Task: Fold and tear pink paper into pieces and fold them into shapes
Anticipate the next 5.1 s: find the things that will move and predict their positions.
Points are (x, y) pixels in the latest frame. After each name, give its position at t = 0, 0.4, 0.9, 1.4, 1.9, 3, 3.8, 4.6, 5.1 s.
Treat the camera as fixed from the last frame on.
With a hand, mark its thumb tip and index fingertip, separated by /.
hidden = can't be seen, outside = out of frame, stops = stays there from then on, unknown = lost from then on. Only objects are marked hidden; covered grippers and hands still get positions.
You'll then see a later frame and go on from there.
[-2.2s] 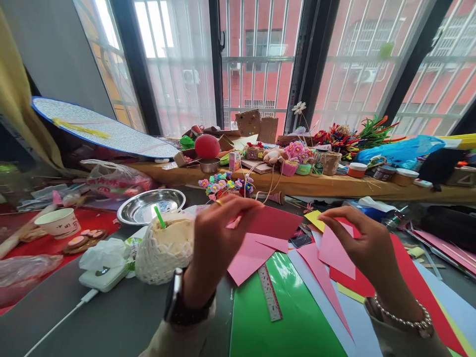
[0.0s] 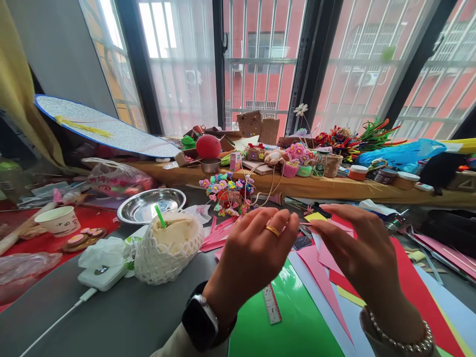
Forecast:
pink paper sheet: (305, 225) (307, 227) (305, 222) (305, 219) (296, 228) (311, 229) (300, 236) (304, 216) (284, 205)
left hand: (287, 232)/(296, 222) (296, 239)/(303, 231) (289, 233)/(296, 226) (261, 214)/(268, 208) (283, 232)/(289, 229) (282, 220)/(284, 220) (291, 232)/(291, 236) (290, 219)/(291, 227) (276, 212)/(276, 222)
right hand: (323, 231)/(314, 224) (322, 236)/(314, 229) (316, 232)/(313, 221) (317, 230)/(313, 224) (309, 235)/(302, 229) (320, 224)/(316, 223) (316, 230)/(314, 224) (304, 231)/(300, 232) (309, 232)/(307, 235)

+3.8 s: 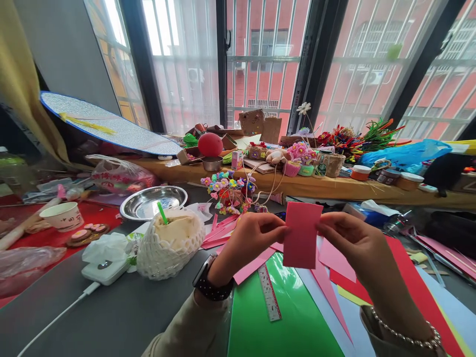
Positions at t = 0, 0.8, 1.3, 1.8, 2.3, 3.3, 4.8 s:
pink paper sheet: (301, 235) (306, 215) (286, 204) (300, 224) (294, 249) (316, 225) (295, 244)
left hand: (292, 230)/(292, 235) (292, 218)/(292, 226) (277, 210)/(277, 220) (289, 219)/(283, 230) (294, 236)/(298, 238) (299, 232)/(296, 243) (285, 235)/(286, 237)
right hand: (318, 229)/(316, 223) (305, 230)/(302, 231) (310, 231)/(308, 234) (319, 228)/(316, 233) (304, 237)/(300, 225) (341, 214)/(339, 211) (308, 236)/(304, 234)

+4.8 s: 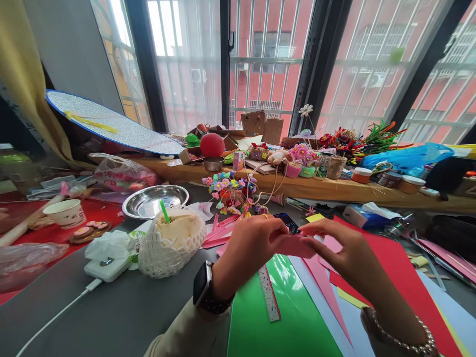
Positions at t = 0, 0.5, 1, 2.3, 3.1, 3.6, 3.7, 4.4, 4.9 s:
pink paper sheet: (296, 245) (307, 231) (302, 223) (302, 237) (318, 253) (323, 256) (323, 257) (328, 262) (328, 264)
left hand: (286, 235)/(287, 237) (290, 226)/(289, 232) (296, 233)/(294, 237) (293, 229)/(297, 206) (305, 236)/(306, 234) (310, 239)/(311, 238) (310, 240)/(312, 238) (310, 241)/(311, 245) (311, 242)/(311, 249)
right hand: (308, 236)/(305, 235) (318, 226)/(312, 229) (301, 238)/(305, 211) (309, 237)/(298, 234) (317, 234)/(309, 232) (319, 235)/(313, 237) stops

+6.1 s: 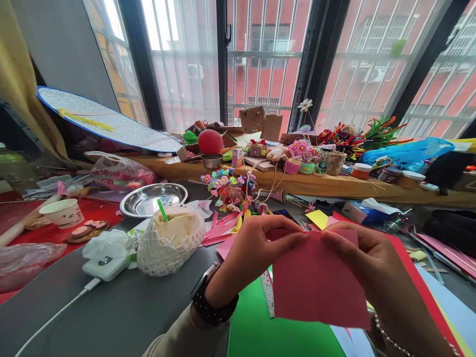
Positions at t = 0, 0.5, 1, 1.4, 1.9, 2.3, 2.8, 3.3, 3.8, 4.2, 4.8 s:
pink paper sheet: (319, 278) (319, 280) (315, 259) (315, 262) (315, 255) (315, 256) (312, 243) (314, 247) stops
left hand: (309, 237)/(310, 241) (310, 235)/(310, 237) (307, 229)/(300, 216) (307, 231)/(306, 236) (309, 234)/(307, 238) (308, 233)/(306, 235) (306, 230)/(305, 227) (308, 230)/(310, 228) (309, 235)/(313, 230) (309, 234)/(313, 234) (309, 233)/(309, 229)
right hand: (323, 234)/(322, 249) (323, 230)/(319, 243) (321, 231)/(315, 238) (323, 229)/(315, 238) (324, 228)/(319, 236) (324, 229)/(318, 238) (322, 231)/(315, 234) (321, 229)/(316, 234) (328, 230)/(319, 235) (327, 231)/(320, 236) (323, 230)/(318, 239)

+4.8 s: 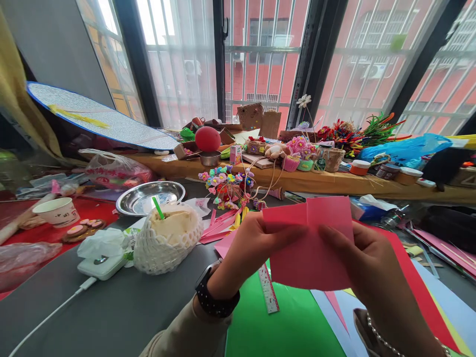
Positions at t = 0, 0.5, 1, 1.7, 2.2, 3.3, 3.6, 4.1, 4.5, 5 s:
pink paper sheet: (309, 245) (311, 248) (313, 235) (314, 236) (316, 238) (348, 206) (343, 200) (333, 201) (337, 200) (299, 216)
small pink paper rectangle: hidden hidden hidden hidden hidden (276, 205) (287, 229) (282, 294) stops
left hand: (306, 229)/(307, 225) (303, 227)/(305, 224) (303, 227)/(303, 229) (307, 233)/(307, 233) (304, 229)/(302, 234) (295, 221)/(291, 225) (290, 235)/(277, 251) (271, 258)/(263, 270) (255, 243)/(259, 238) (290, 215)/(290, 221)
right hand: (321, 226)/(315, 235) (320, 228)/(314, 235) (322, 231)/(314, 230) (322, 228)/(315, 233) (321, 229)/(314, 233) (334, 224)/(330, 232) (341, 217)/(328, 218) (333, 215)/(319, 217) (329, 214)/(321, 211) (304, 223)/(300, 238)

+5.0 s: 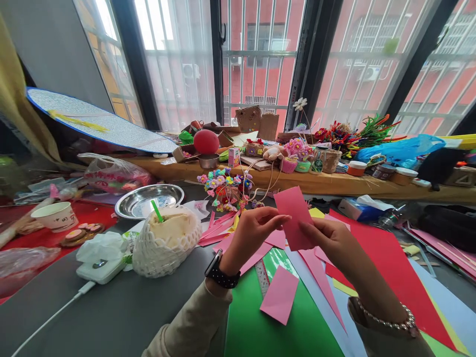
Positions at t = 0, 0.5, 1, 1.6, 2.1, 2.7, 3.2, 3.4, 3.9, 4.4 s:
pink paper sheet: (295, 217) (287, 218) (284, 218) (304, 250) (311, 250) (311, 250) (313, 246) (310, 246) (312, 251) (314, 253)
left hand: (287, 217)/(287, 222) (285, 211)/(287, 230) (285, 210)/(287, 226) (308, 240)/(286, 254) (325, 261)/(315, 266) (327, 284)/(325, 268) (321, 252)/(329, 268) (316, 245)/(317, 260) (315, 246)/(317, 254) (316, 248)/(320, 258)
right hand: (300, 224)/(297, 239) (304, 228)/(295, 207) (291, 234)/(284, 212) (306, 225)/(300, 229) (312, 219)/(306, 225) (316, 217)/(309, 229) (312, 217)/(306, 228) (310, 218)/(308, 232) (312, 221)/(304, 233) (310, 222)/(304, 233)

